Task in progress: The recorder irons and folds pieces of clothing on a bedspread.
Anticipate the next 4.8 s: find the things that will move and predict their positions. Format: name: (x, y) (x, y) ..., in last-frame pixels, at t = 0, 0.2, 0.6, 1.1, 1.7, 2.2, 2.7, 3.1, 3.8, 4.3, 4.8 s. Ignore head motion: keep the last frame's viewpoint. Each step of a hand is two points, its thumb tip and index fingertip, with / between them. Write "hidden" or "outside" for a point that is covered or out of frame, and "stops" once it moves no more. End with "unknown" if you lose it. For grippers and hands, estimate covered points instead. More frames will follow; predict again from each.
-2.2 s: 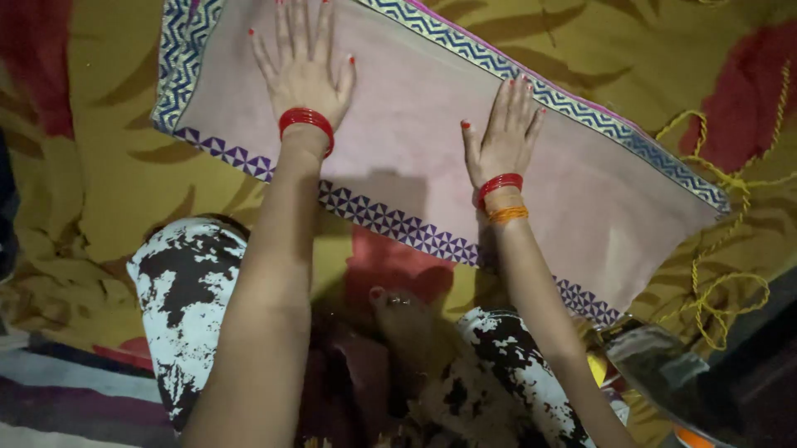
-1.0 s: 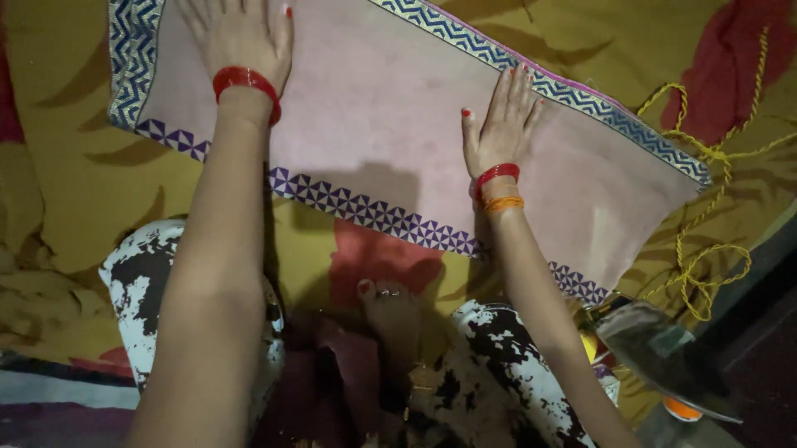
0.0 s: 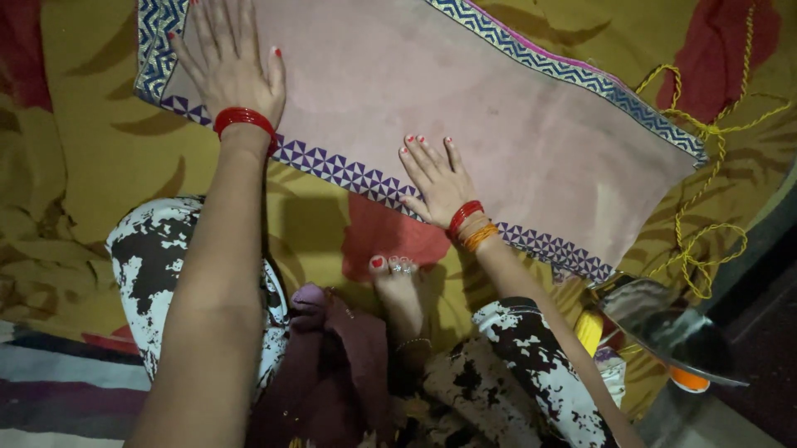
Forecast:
pink saree with patterned borders: (411, 106) (411, 106) (411, 106) (411, 106) (411, 106) (411, 106) (411, 106) (411, 106) (411, 106) (410, 102) (378, 108)
left hand: (273, 53)/outside (275, 56)/outside (353, 125)/(332, 80) (366, 146)/(350, 98) (354, 140)/(337, 92) (353, 141)/(336, 93) (353, 143)/(336, 95) (298, 130)/(275, 87) (267, 121)/(227, 85) (279, 141)/(233, 124) (268, 149)/(248, 127)
right hand: (402, 198)/(405, 149) (403, 196)/(408, 146) (402, 196)/(408, 147) (402, 194)/(410, 143) (402, 193)/(412, 143) (404, 194)/(412, 144) (405, 191)/(415, 144) (404, 191)/(412, 143) (391, 185)/(403, 142) (345, 180)/(349, 162) (421, 116)/(415, 78)

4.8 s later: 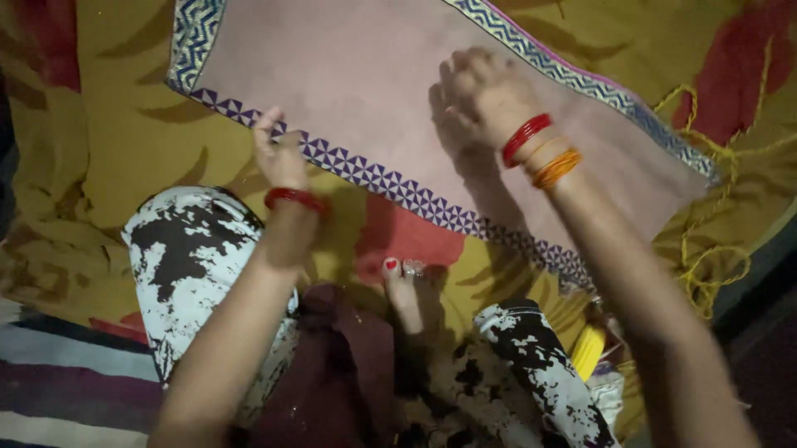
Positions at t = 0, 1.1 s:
left hand: (295, 133)/(277, 110) (389, 181)/(372, 158)
right hand: (454, 111)/(453, 73) (443, 41)/(458, 9)

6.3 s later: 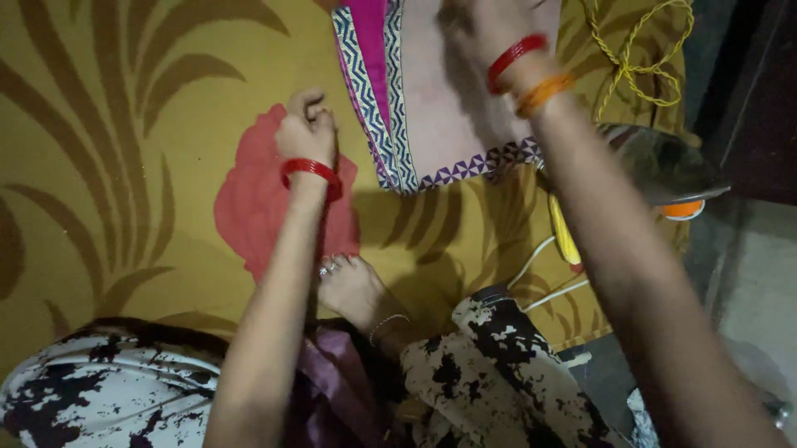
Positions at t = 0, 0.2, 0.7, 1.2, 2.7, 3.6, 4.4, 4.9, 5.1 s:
pink saree with patterned borders: (448, 81) (473, 80) (476, 86) (490, 92) (293, 123) (284, 113) (283, 108) (288, 105) (295, 111)
left hand: (322, 107)/(323, 90) (349, 93)/(348, 83) (364, 82)/(365, 61) (452, 73)/(412, 44) (146, 113)/(100, 83) (128, 86)/(22, 37) (81, 68)/(54, 71) (181, 162)/(148, 190) (215, 192)/(177, 199)
right hand: (456, 27)/(451, 6) (402, 92)/(415, 63) (426, 101)/(424, 61) (426, 124)/(429, 93) (316, 164)/(305, 126) (304, 5)/outside (301, 6)/outside (348, 115)/(374, 69) (348, 151)/(372, 122)

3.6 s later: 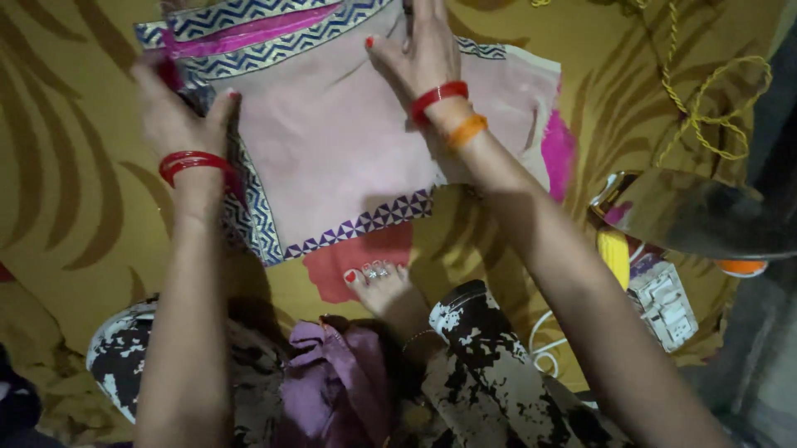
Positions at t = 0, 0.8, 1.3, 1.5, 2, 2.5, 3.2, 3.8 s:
pink saree with patterned borders: (349, 124) (347, 121) (352, 118) (357, 124) (335, 141) (333, 134) stops
left hand: (228, 96)/(161, 56) (194, 82)/(174, 83) (259, 162)/(228, 185) (281, 190)/(249, 194) (213, 195)/(201, 182) (385, 199)/(381, 162) (378, 236)/(357, 180) (310, 205)/(303, 161)
right hand: (377, 34)/outside (373, 34)/outside (404, 129)/(431, 90) (400, 162)/(425, 137) (367, 197)/(373, 177) (487, 130)/(504, 104) (478, 101)/(490, 70) (379, 200)/(374, 177)

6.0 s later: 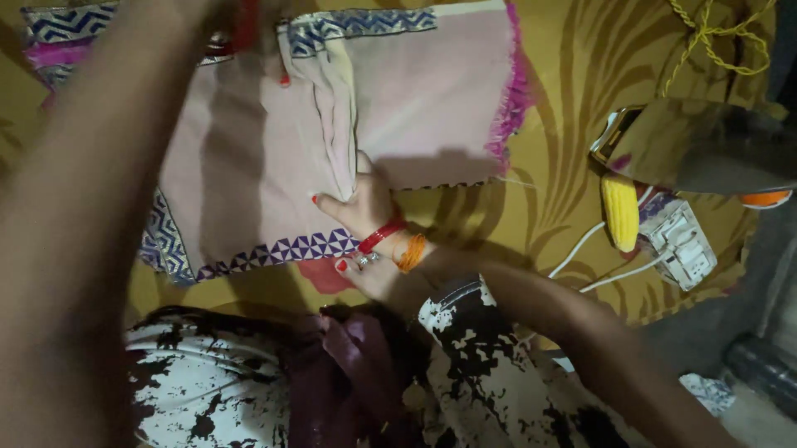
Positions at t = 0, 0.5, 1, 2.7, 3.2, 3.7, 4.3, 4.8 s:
pink saree with patterned borders: (299, 137) (207, 109) (283, 327) (288, 87) (315, 92) (323, 93) (284, 91) (283, 99)
right hand: (318, 196)/(338, 165) (355, 213)/(368, 197) (579, 289)/(563, 241) (289, 57)/outside outside unknown

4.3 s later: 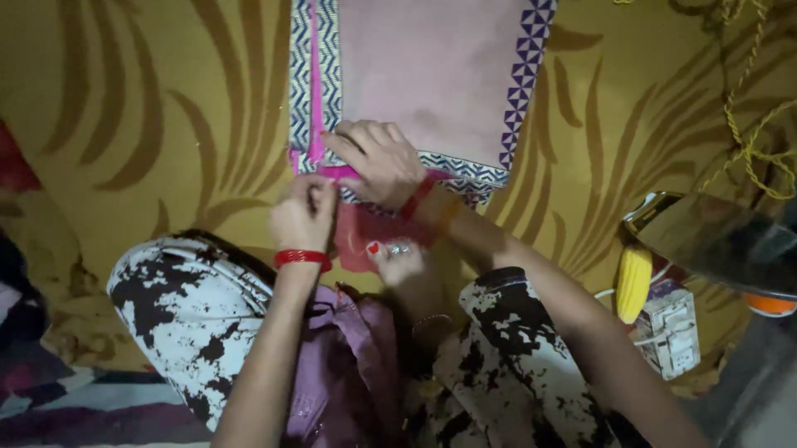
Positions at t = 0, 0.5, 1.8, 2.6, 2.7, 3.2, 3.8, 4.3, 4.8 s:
pink saree with patterned borders: (417, 81) (412, 88) (388, 99) (397, 106) (397, 107) (393, 113) (392, 119) stops
left hand: (328, 182)/(318, 179) (351, 167)/(335, 178) (282, 167)/(277, 142) (345, 176)/(353, 163) (348, 177)/(356, 158) (348, 166)/(366, 162) (330, 179)/(335, 166) (326, 156)/(338, 143) (332, 158)/(331, 149)
right hand: (345, 177)/(330, 135) (362, 107)/(354, 93) (460, 199)/(452, 182) (438, 184)/(431, 168) (441, 181)/(432, 166) (458, 146)/(452, 146) (447, 187)/(445, 179) (462, 142)/(458, 140) (462, 150)/(449, 144)

